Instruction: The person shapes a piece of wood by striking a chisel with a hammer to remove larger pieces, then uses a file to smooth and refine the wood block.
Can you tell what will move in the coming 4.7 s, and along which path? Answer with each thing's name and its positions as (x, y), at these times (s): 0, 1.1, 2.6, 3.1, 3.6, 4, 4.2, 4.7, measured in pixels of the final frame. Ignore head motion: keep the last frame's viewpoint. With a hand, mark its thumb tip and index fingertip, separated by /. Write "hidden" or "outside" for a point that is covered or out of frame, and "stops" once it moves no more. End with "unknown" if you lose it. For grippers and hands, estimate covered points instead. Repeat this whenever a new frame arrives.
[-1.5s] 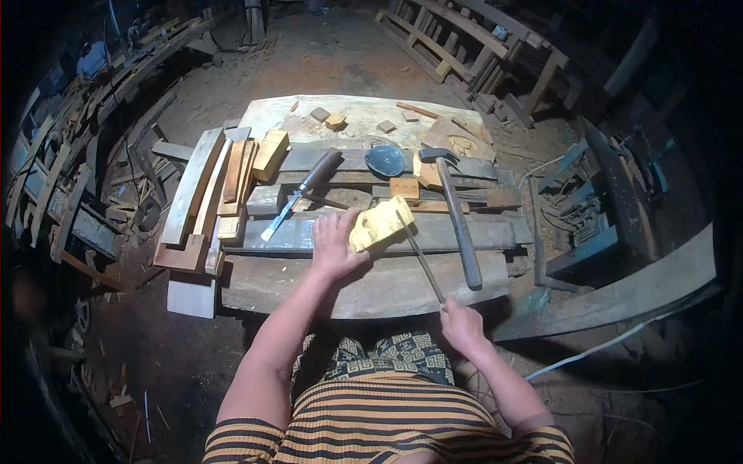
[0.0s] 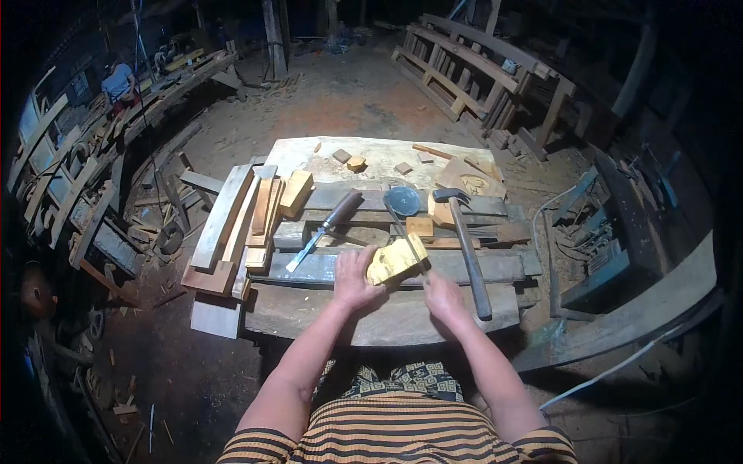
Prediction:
long thin metal file: (407, 238) (402, 239) (430, 280) (429, 283) (418, 262) (395, 230) (411, 250) (401, 232)
right hand: (431, 286)/(431, 284) (429, 284)/(432, 283) (452, 322)/(455, 319) (447, 322)/(451, 317) (438, 303)/(442, 301) (418, 267)/(424, 267) (433, 296)/(439, 295) (423, 276)/(429, 276)

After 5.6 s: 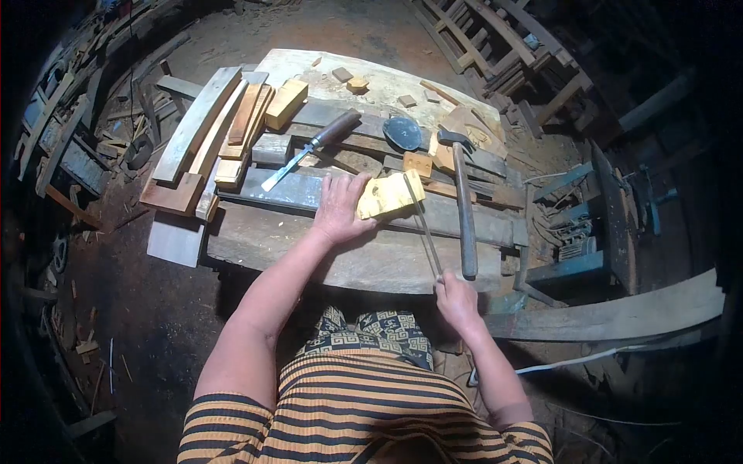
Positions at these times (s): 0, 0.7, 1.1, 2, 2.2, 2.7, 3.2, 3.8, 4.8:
long thin metal file: (424, 226) (416, 204) (420, 222) (409, 183) (408, 182) (404, 167) (406, 176) (406, 173) (425, 238)
right hand: (439, 276)/(441, 272) (431, 256)/(433, 254) (433, 270)/(435, 267) (429, 239)/(430, 237) (427, 237)/(428, 236) (423, 224)/(423, 224) (423, 231)/(424, 229) (420, 223)/(423, 223) (436, 289)/(440, 284)

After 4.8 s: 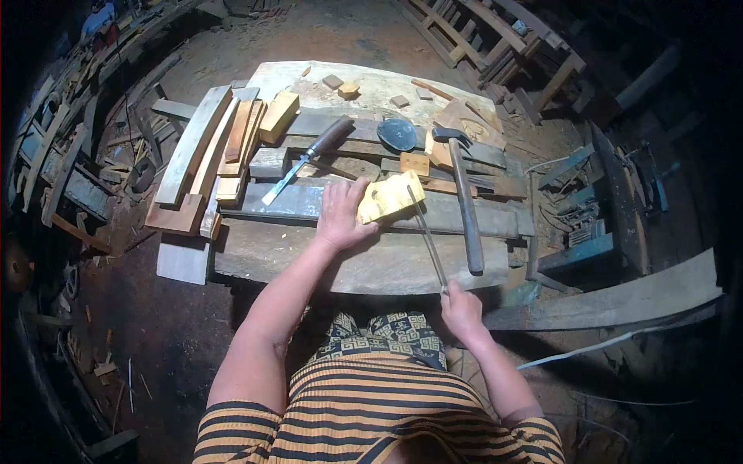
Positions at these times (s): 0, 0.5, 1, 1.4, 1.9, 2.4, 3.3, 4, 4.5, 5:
long thin metal file: (427, 238) (423, 227) (409, 189) (409, 187) (422, 216) (429, 235) (402, 172) (412, 196) (402, 172) (402, 172)
right hand: (442, 287)/(446, 282) (438, 276)/(442, 273) (430, 241)/(430, 238) (433, 243)/(435, 241) (439, 268)/(442, 265) (444, 287)/(447, 283) (424, 223)/(424, 220) (433, 256)/(436, 255) (423, 226)/(425, 223) (421, 219)/(423, 217)

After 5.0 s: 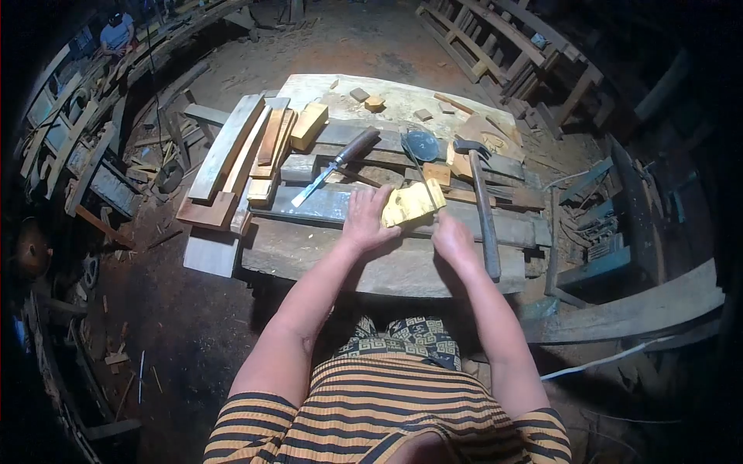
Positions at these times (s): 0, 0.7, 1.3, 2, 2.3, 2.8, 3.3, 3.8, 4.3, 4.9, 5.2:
long thin metal file: (424, 180) (432, 198) (437, 209) (447, 237) (429, 193) (421, 205) (436, 243) (426, 226) (415, 204) (418, 207) (422, 216)
right hand: (441, 225)/(443, 223) (449, 255)/(450, 250) (451, 260)/(455, 259) (461, 283)/(463, 281) (450, 241)/(452, 241) (440, 258)/(444, 258) (453, 291)/(456, 289) (441, 276)/(445, 273) (434, 255)/(437, 253) (436, 259)/(439, 257) (442, 266)/(445, 265)

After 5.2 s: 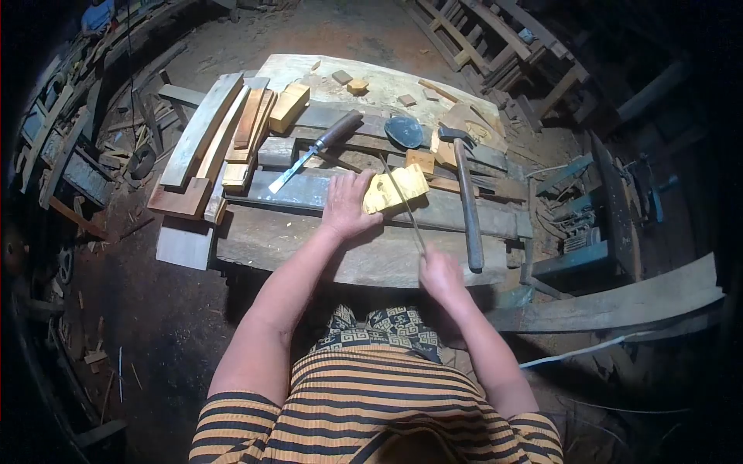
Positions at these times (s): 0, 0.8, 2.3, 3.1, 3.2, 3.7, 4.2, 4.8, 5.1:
long thin metal file: (406, 204) (395, 181) (406, 199) (397, 184) (411, 216) (405, 200) (396, 179) (394, 177) (416, 226)
right hand: (426, 257)/(429, 255) (414, 235)/(416, 232) (423, 253)/(426, 248) (418, 239)/(419, 236) (428, 267)/(430, 263) (424, 251)/(426, 248) (419, 234)/(419, 231) (416, 230)/(417, 228) (431, 277)/(437, 275)

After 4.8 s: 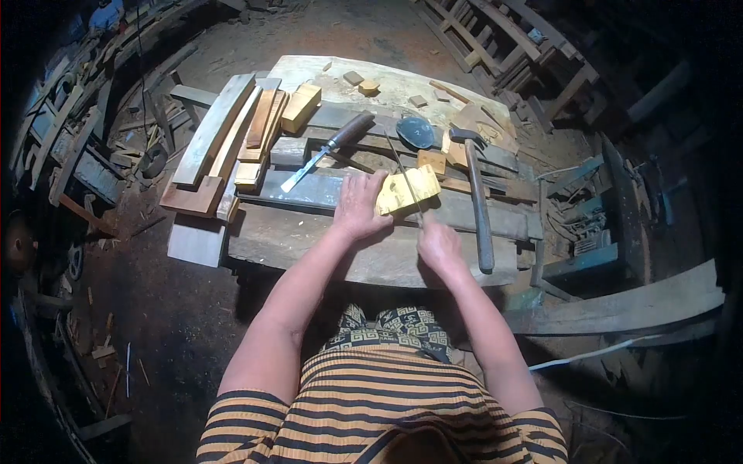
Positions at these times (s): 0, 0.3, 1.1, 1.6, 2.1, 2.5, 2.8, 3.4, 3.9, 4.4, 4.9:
long thin metal file: (405, 177) (427, 227) (403, 172) (410, 189) (421, 211) (409, 173) (408, 172) (409, 172) (410, 174) (417, 198) (406, 177)
right hand: (427, 230)/(428, 228) (442, 277)/(447, 275) (426, 228)/(428, 225) (433, 240)/(434, 238) (439, 263)/(442, 259) (422, 229)/(424, 226) (420, 227)/(425, 225) (419, 226)/(424, 223) (419, 227)/(425, 224) (433, 247)/(439, 244) (428, 228)/(432, 227)

